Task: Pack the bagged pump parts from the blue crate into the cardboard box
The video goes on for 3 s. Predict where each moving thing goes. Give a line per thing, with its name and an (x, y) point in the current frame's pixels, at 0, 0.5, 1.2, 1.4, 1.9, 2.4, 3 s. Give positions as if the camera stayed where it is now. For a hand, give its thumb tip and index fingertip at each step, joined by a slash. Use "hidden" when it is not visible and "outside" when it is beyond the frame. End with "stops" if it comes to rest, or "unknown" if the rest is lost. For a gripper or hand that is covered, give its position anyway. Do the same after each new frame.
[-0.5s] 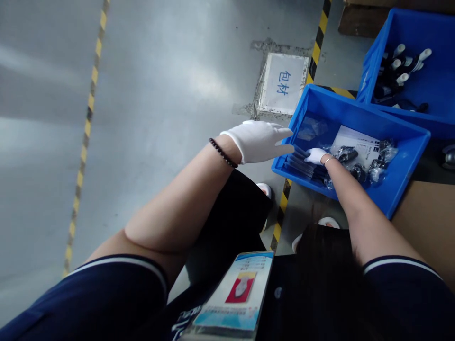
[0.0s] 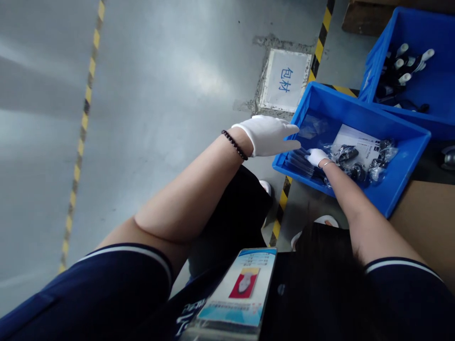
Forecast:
stack of white printed leaflets: (355, 148) (355, 148) (353, 149) (349, 147) (352, 146) (375, 134) (422, 112)
left hand: (300, 145)/(295, 136) (312, 144)/(306, 133) (320, 145)/(316, 135) (305, 144)/(303, 137) (286, 143)/(283, 135) (347, 143)/(365, 132) (357, 132)/(372, 117)
right hand: (304, 156)/(305, 156) (301, 156)/(309, 146) (344, 161)/(351, 157) (347, 148)/(353, 140) (351, 156)/(354, 150) (387, 133)/(382, 132) (416, 118)/(449, 108)

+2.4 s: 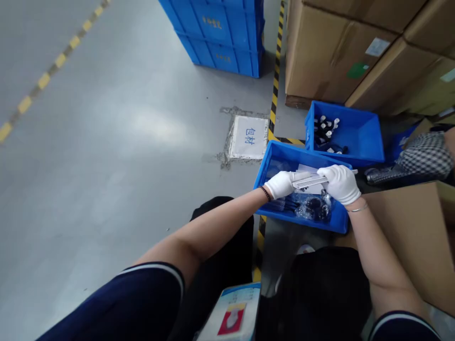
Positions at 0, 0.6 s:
stack of white printed leaflets: (314, 179) (326, 172)
right hand: (321, 177)/(319, 175) (326, 173)/(333, 170)

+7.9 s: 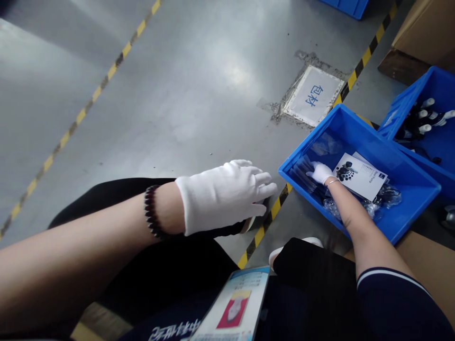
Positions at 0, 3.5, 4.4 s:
bundle of bagged parts with black stems: (307, 172) (213, 93) (379, 159)
small clear plastic bag: (324, 146) (338, 131) (438, 137)
left hand: (266, 212)/(270, 196) (238, 105)/(262, 118) (414, 156)/(395, 149)
right hand: (307, 173)/(310, 166) (337, 131)/(340, 134) outside/(443, 113)

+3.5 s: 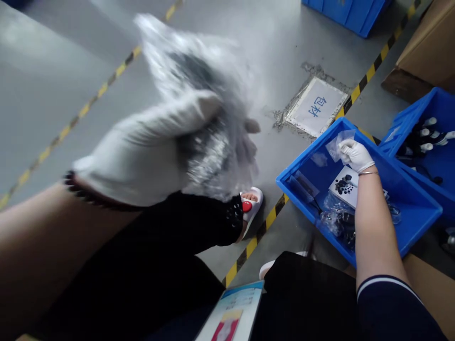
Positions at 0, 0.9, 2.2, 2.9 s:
bundle of bagged parts with black stems: (206, 109) (381, 191) (362, 179) (354, 179)
small clear plastic bag: (339, 145) (445, 169) (414, 157) (392, 154)
left hand: (231, 123)/(258, 133) (421, 199)/(398, 178) (379, 160)/(373, 174) (372, 160)/(372, 169)
right hand: (337, 146)/(340, 148) outside/(449, 142) outside (426, 142)/(398, 127)

